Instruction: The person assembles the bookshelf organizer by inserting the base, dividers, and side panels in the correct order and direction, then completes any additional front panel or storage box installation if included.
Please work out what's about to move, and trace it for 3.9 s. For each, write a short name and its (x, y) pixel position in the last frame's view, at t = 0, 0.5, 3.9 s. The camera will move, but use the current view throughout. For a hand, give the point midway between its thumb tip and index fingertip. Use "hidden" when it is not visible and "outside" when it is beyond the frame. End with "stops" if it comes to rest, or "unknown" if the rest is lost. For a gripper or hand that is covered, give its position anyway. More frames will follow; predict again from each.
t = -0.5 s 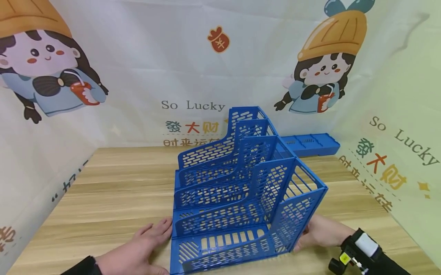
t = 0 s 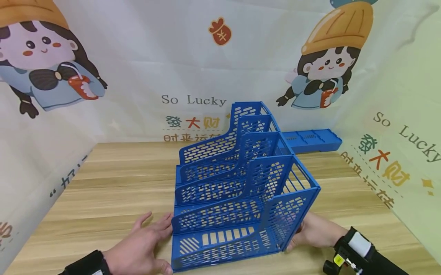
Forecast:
blue divider and back panel assembly: (250, 183) hidden (260, 204)
blue slotted base plate: (218, 219) (219, 226) (219, 236)
left hand: (175, 238) (175, 232) (180, 207)

